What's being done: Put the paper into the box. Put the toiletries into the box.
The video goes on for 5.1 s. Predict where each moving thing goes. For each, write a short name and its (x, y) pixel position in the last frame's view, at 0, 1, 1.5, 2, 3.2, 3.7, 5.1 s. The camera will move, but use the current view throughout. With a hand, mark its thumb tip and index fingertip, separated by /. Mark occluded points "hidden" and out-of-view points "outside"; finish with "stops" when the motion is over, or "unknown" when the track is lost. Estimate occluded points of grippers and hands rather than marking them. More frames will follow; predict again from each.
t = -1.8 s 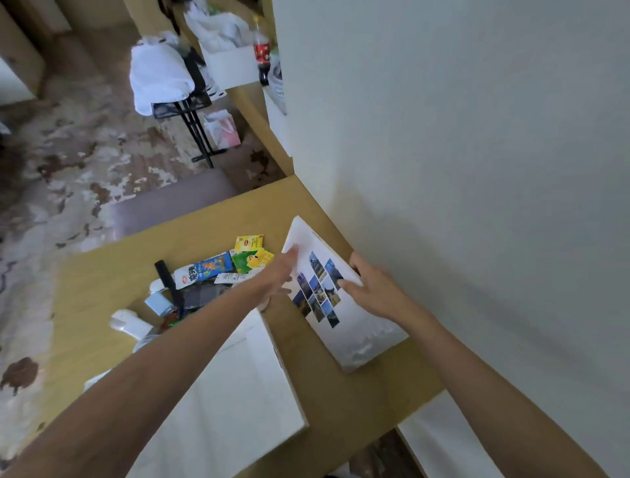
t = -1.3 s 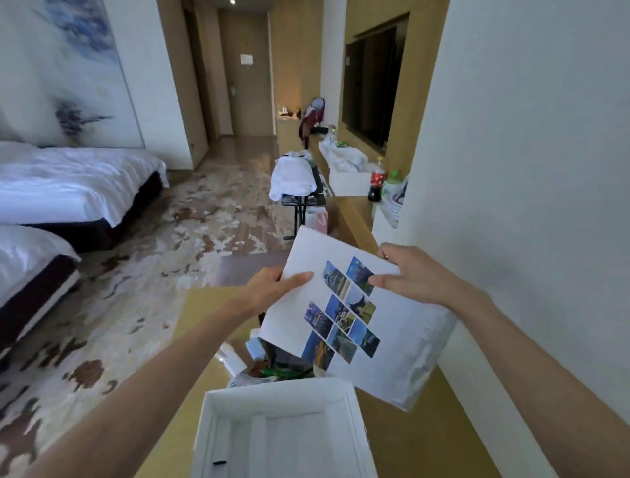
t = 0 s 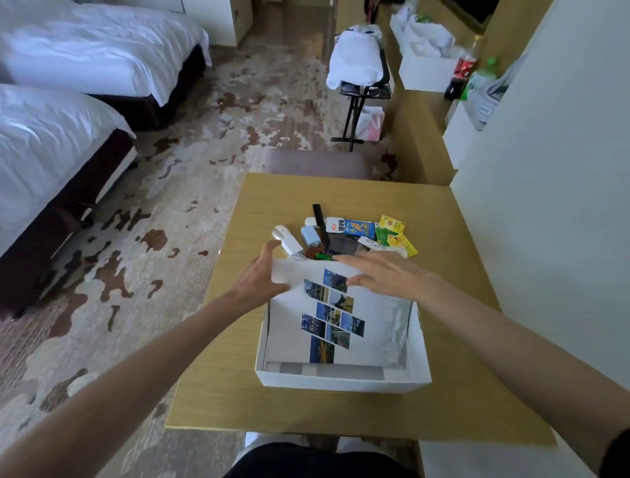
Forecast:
white paper booklet with photo collage: (338, 313) (344, 318) (341, 331) (337, 336) stops
clear plastic bag with dark item: (342, 243) (342, 243) (342, 243) (342, 243) (342, 243) (353, 251) (306, 229)
white tube with black cap: (369, 243) (369, 243) (369, 243) (369, 243) (369, 243) (374, 244) (336, 281)
left hand: (291, 286)/(283, 244) (288, 277)/(313, 260) (287, 285)/(305, 272) (291, 332)/(315, 295) (358, 249)/(361, 250) (347, 255)/(350, 235) (301, 252)/(302, 230)
right hand: (349, 281)/(339, 257) (362, 277)/(342, 256) (366, 289)/(353, 277) (367, 302)/(354, 280) (392, 248)/(386, 242) (381, 248)/(383, 245) (344, 292)/(338, 280)

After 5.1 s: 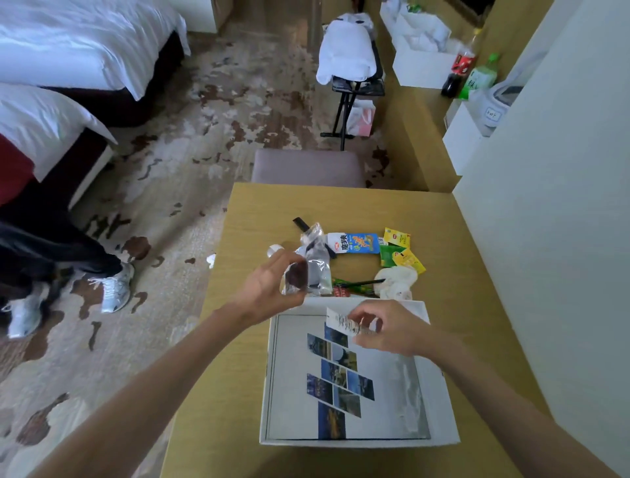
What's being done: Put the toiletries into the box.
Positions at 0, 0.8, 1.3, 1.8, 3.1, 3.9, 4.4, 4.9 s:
clear plastic bag with dark item: (309, 264) (332, 356) (325, 342) (313, 349) stops
white tube with black cap: (345, 323) (361, 385) stops
small white box: (288, 268) (288, 268) (288, 268) (288, 268) (288, 256) (312, 400) (303, 409) (294, 417)
small light blue box: (309, 256) (309, 256) (309, 256) (309, 256) (348, 262) (346, 414) (352, 415) (325, 421)
left hand: (305, 293)/(305, 267) (318, 370)/(321, 340) (314, 354)/(316, 319) (281, 271)/(285, 267) (298, 265)/(289, 249) (317, 411)/(320, 375) (300, 426)/(307, 400) (290, 371)/(307, 374)
right hand: (355, 337)/(347, 323) (368, 374)/(361, 359) (373, 330)/(370, 326) (349, 269)/(345, 272) (344, 271)/(348, 258) (354, 429)/(354, 413) (358, 424)/(347, 405) (331, 430)/(319, 409)

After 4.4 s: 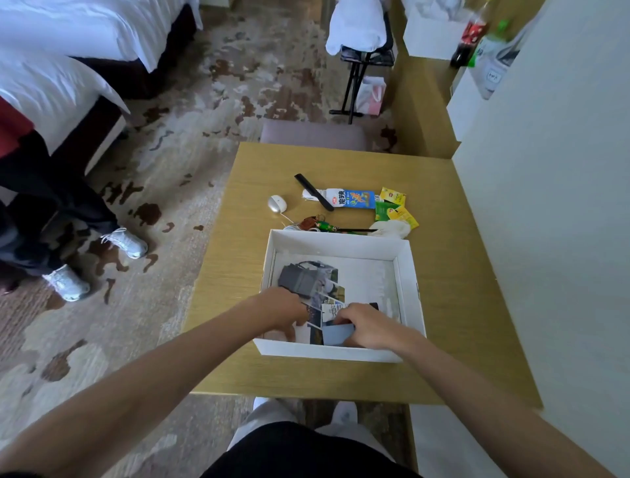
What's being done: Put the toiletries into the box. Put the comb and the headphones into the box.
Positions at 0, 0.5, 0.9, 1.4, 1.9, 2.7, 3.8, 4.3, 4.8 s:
small white box: (293, 318) (286, 327) (281, 334) stops
small light blue box: (338, 334) (313, 336) stops
white earbuds case: (278, 203) (278, 203) (278, 203) (278, 203) (281, 202) (300, 183) (319, 310) (311, 317) (311, 317)
black comb: (314, 192) (314, 192) (314, 192) (314, 192) (312, 187) (359, 182) (353, 282) (321, 298) (308, 301)
left hand: (291, 337)/(299, 320) (283, 289)/(299, 294) (279, 248)/(287, 249) (272, 213)/(281, 212) (272, 209)/(290, 200) (306, 184)/(306, 175) (327, 325)/(326, 293) (290, 278)/(288, 276) (276, 224)/(279, 216)
right hand: (343, 339)/(334, 325) (318, 340)/(308, 326) (314, 306)/(308, 303) (332, 212)/(326, 214) (322, 199)/(327, 195) (351, 208)/(351, 214) (381, 305)/(379, 307) (360, 305)/(354, 308) (346, 234)/(343, 238)

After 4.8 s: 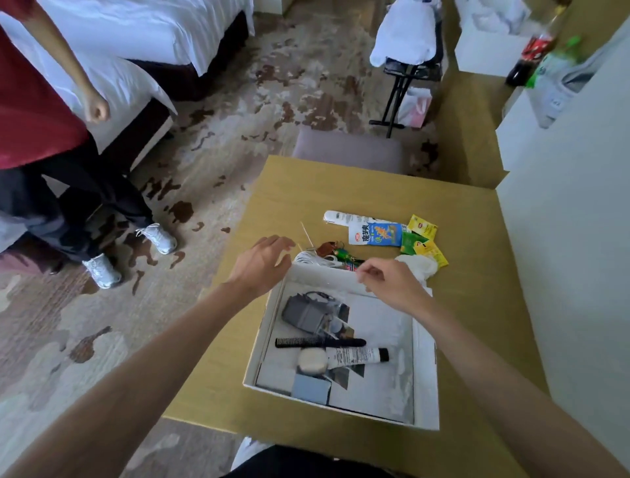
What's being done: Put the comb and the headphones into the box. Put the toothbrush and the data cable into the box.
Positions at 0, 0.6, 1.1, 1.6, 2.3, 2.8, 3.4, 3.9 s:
long green toothbrush packet: (346, 256) (343, 251) (347, 238) (358, 229) (315, 340) (336, 365) (336, 365) (344, 363)
coiled white data cable: (313, 258) (317, 260) (313, 260) (299, 245) (277, 261) (294, 276) (360, 305) (363, 297)
white data cable with zip tie: hidden hidden (328, 267) (310, 245) (297, 250) stops
left hand: (286, 254)/(291, 245) (313, 262)/(319, 249) (308, 257)/(313, 250) (288, 238)/(291, 238) (267, 260)/(272, 252) (281, 281)/(289, 274) (361, 319)/(352, 291) (323, 339)/(332, 331)
right hand: (360, 274)/(356, 278) (346, 257)/(345, 250) (340, 232)/(339, 230) (357, 215)/(355, 208) (312, 351)/(309, 343) (352, 273)/(342, 271) (371, 313)/(377, 303) (378, 306)/(379, 297)

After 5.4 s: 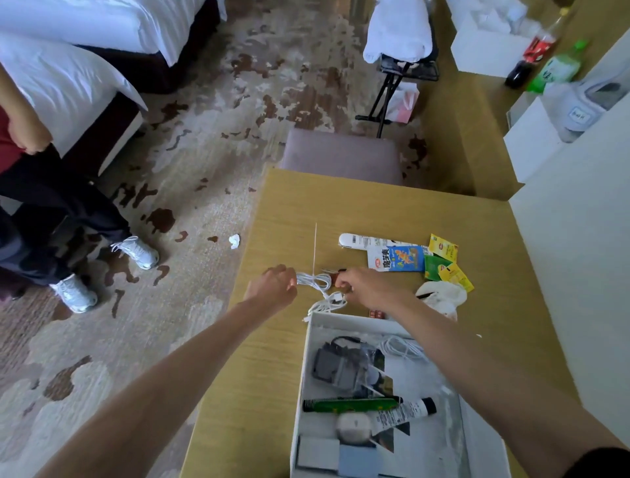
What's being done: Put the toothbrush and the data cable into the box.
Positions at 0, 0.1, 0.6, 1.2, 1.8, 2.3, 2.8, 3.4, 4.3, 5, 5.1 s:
white data cable with zip tie: (313, 281) (309, 280) (315, 283) (325, 243) (408, 343) (428, 351) (424, 352) (401, 361) (404, 362) (401, 372) (401, 372)
white data cable with zip tie: (328, 304) (323, 306) (322, 309) (380, 260) (449, 347) (478, 366) (447, 382) (408, 380) (402, 377) (402, 388) (402, 388)
left hand: (291, 284)/(294, 280) (294, 282)/(296, 271) (312, 283)/(310, 276) (324, 252)/(316, 251) (412, 358)/(405, 345) (437, 360)/(432, 353) (413, 370)/(414, 346) (387, 383)/(396, 359) (392, 362)/(390, 358) (383, 355)/(381, 354) (380, 348)/(380, 348)
right hand: (345, 297)/(338, 291) (340, 304)/(328, 297) (334, 301)/(324, 298) (382, 264)/(370, 269) (458, 357)/(473, 382) (490, 379)/(482, 381) (461, 400)/(461, 395) (428, 389)/(423, 376) (425, 382)/(421, 373) (413, 404)/(410, 386) (422, 389)/(413, 373)

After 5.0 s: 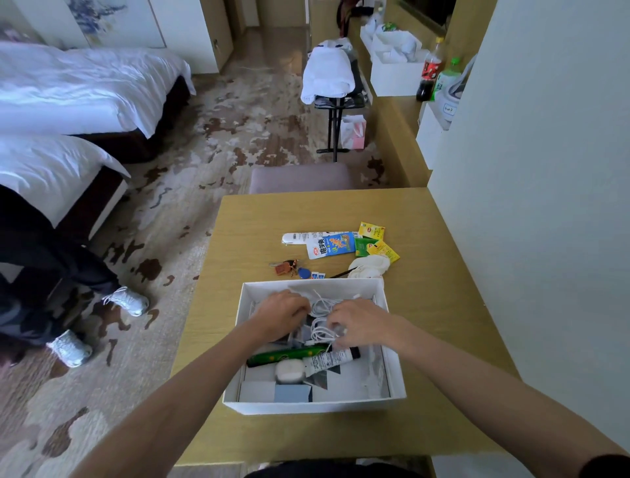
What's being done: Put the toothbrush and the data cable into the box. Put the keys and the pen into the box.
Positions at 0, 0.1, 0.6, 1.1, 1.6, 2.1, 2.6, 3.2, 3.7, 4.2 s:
keys with brown and blue fobs: (289, 268) (289, 268) (289, 268) (289, 268) (293, 269) (286, 246) (281, 305) (284, 325) (301, 323) (310, 331)
short red and white pen-like stick: (315, 275) (315, 275) (315, 275) (315, 275) (310, 281) (321, 241) (318, 315) (337, 354) (332, 343) (332, 343)
left hand: (305, 306)/(307, 308) (301, 300)/(305, 303) (292, 259)/(298, 262) (274, 269)/(273, 255) (290, 270)/(288, 261) (284, 245)/(284, 243) (283, 293)/(282, 299) (293, 328)/(296, 326) (306, 329)/(310, 317) (294, 297)/(302, 294)
right hand: (333, 341)/(333, 330) (335, 324)/(331, 316) (348, 260)/(346, 262) (315, 274)/(303, 280) (317, 278)/(310, 278) (318, 248)/(322, 244) (320, 332)/(326, 320) (335, 354)/(335, 351) (354, 328)/(346, 317) (355, 273)/(349, 270)

